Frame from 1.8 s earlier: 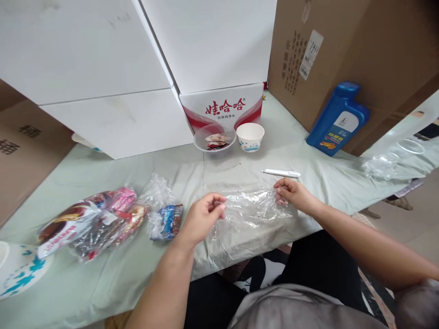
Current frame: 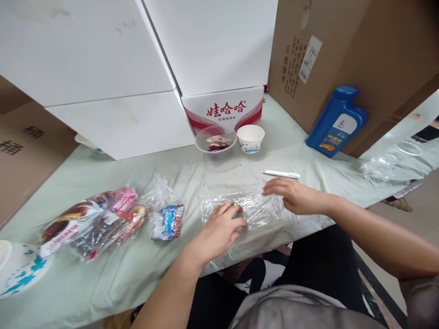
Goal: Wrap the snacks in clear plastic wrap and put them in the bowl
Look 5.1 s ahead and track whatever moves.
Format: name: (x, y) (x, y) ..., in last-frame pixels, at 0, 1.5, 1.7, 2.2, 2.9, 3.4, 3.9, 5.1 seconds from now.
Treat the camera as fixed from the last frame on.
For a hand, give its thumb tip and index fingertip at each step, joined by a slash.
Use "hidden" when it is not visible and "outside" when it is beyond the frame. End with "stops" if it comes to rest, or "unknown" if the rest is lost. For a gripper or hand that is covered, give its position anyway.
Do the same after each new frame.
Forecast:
clear plastic wrap sheet: (246, 209) (250, 209) (248, 210) (259, 206) (257, 200) (259, 205) (262, 202) (247, 195)
left hand: (235, 232)/(248, 228) (218, 201)/(219, 202) (219, 201)/(222, 201) (218, 225)/(222, 228) (220, 198)/(221, 199) (247, 213)/(250, 202) (261, 233)/(272, 220) (246, 222)/(255, 221)
right hand: (288, 196)/(266, 195) (282, 231)/(267, 198) (282, 233)/(267, 198) (304, 218)/(294, 216) (293, 191)/(292, 192) (297, 205)/(301, 207) (280, 199)/(273, 201) (259, 220)/(255, 210)

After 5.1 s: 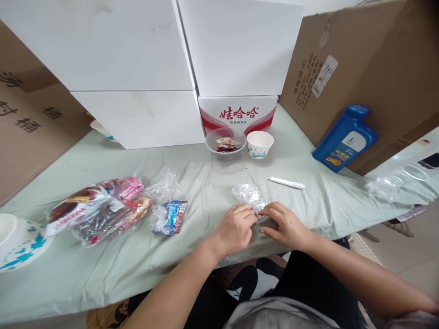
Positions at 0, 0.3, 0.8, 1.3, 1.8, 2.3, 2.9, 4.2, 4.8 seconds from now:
clear plastic wrap sheet: (251, 199) (251, 202) (245, 201) (250, 218) (248, 210) (250, 207) (262, 140) stops
clear plastic wrap sheet: (166, 218) (166, 218) (166, 218) (166, 218) (166, 218) (166, 218) (166, 218) (220, 200) (233, 205)
blue snack packet: (171, 217) (171, 217) (171, 217) (171, 217) (171, 217) (171, 217) (171, 217) (219, 199) (233, 209)
red-brown snack packet: (181, 215) (181, 215) (181, 215) (181, 215) (181, 215) (181, 215) (181, 215) hidden (241, 209)
white utility knife: (286, 183) (286, 183) (286, 183) (286, 183) (286, 183) (286, 183) (286, 183) (293, 182) (254, 197)
left hand: (248, 226)/(257, 226) (242, 208)/(250, 195) (238, 206)/(242, 195) (245, 219)/(247, 210) (240, 216)/(246, 217) (245, 216)/(249, 218) (237, 206)/(240, 202) (220, 195)/(226, 193) (228, 204)/(227, 194)
right hand: (261, 226)/(258, 215) (263, 223)/(256, 221) (258, 219)/(251, 213) (257, 250)/(250, 237) (253, 203)/(251, 203) (255, 195)/(253, 192) (267, 149)/(262, 148) (293, 192)/(289, 183) (267, 205)/(252, 196)

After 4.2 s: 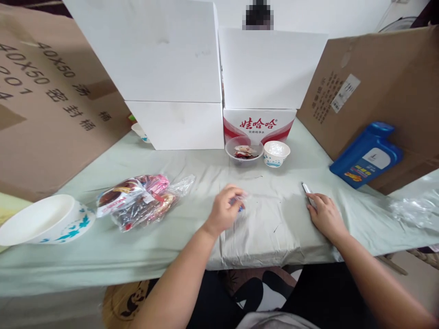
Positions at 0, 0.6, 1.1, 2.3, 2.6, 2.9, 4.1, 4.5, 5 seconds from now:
clear plastic wrap sheet: (238, 203) (249, 209) (259, 210) (262, 225) (262, 224) (262, 224) (259, 218) (264, 214) (263, 201)
blue snack packet: (237, 202) (248, 214) (253, 211) (254, 236) (248, 216) (260, 220) (244, 155) stops
red-brown snack packet: hidden (255, 215) hidden (259, 203) (257, 203) (262, 207) (244, 149) stops
white utility knife: (309, 194) (269, 204) (300, 204) (317, 202) stops
left hand: (238, 198)/(244, 197) (244, 208)/(244, 198) (245, 204)/(246, 205) (252, 246)/(258, 220) (256, 228)/(252, 218) (264, 225)/(259, 215) (249, 213)/(251, 209) (236, 231)/(235, 220) (226, 209)/(222, 211)
right hand: (309, 203)/(305, 194) (283, 213)/(269, 202) (304, 209)/(298, 201) (262, 221)/(265, 197) (271, 210)/(264, 202) (269, 214)/(265, 205) (268, 230)/(263, 214) (292, 248)/(283, 225) (299, 209)/(294, 215)

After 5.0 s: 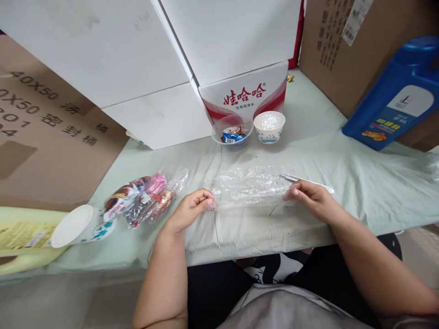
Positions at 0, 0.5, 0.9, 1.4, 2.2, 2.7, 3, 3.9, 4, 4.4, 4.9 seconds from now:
clear plastic wrap sheet: (248, 187) (250, 187) (249, 192) (250, 193) (254, 192) (251, 196) (248, 201) (244, 197) (246, 195) (250, 196) (252, 202)
left hand: (214, 201)/(212, 202) (213, 201)/(211, 191) (210, 189)/(206, 193) (216, 206)/(217, 190) (215, 191)/(212, 199) (215, 195)/(213, 197) (215, 190)/(212, 199) (216, 199)/(214, 200) (215, 199)/(213, 200) (216, 197)/(215, 192) (217, 192)/(213, 201)
right hand: (290, 191)/(288, 196) (290, 182)/(287, 184) (293, 180)/(289, 180) (289, 182)/(286, 179) (301, 176)/(302, 168) (279, 210)/(279, 179) (280, 228)/(273, 191) (277, 210)/(274, 207) (280, 202)/(278, 203) (289, 186)/(285, 190) (289, 185)/(288, 185)

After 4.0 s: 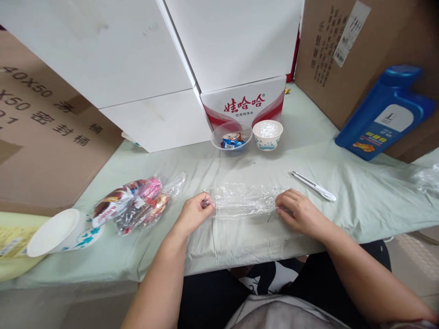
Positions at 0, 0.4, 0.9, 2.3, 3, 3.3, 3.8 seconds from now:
clear plastic wrap sheet: (245, 201) (249, 201) (251, 208) (247, 206) (248, 202) (250, 206) (247, 206)
left hand: (213, 204)/(211, 206) (214, 203)/(213, 197) (215, 197)/(211, 206) (234, 210)/(231, 188) (214, 216)/(215, 219) (212, 207)/(212, 207) (222, 204)/(218, 190)
right hand: (279, 208)/(276, 210) (287, 193)/(283, 196) (287, 192)/(286, 192) (261, 242)/(257, 201) (286, 233)/(283, 225) (290, 206)/(287, 209) (269, 217)/(269, 195)

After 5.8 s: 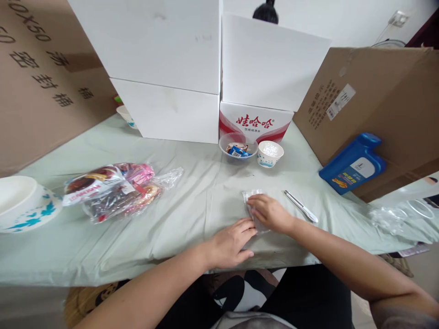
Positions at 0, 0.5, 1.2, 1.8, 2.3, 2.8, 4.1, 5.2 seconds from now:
clear plastic wrap sheet: (255, 210) (252, 210) (256, 209) (247, 200) (248, 198) (245, 199) hidden hidden
white utility knife: (301, 206) (301, 206) (301, 206) (301, 206) (301, 206) (301, 206) (292, 197) (296, 198)
wrapped white and brown snack pack: (93, 183) (93, 183) (93, 183) (93, 183) (93, 183) (93, 183) (93, 183) (240, 199)
left hand: (253, 251)/(263, 235) (250, 237)/(253, 228) (246, 234)/(254, 213) (243, 228)/(251, 219) (245, 226)/(249, 212) (240, 221)/(245, 218) (234, 219)/(238, 210) (234, 193)/(231, 191)
right hand: (254, 207)/(247, 201) (251, 231)/(247, 201) (262, 214)/(259, 216) (248, 194)/(248, 193) (251, 187)/(254, 185) (252, 196)/(245, 196) (290, 209)/(288, 202) (292, 206)/(291, 200)

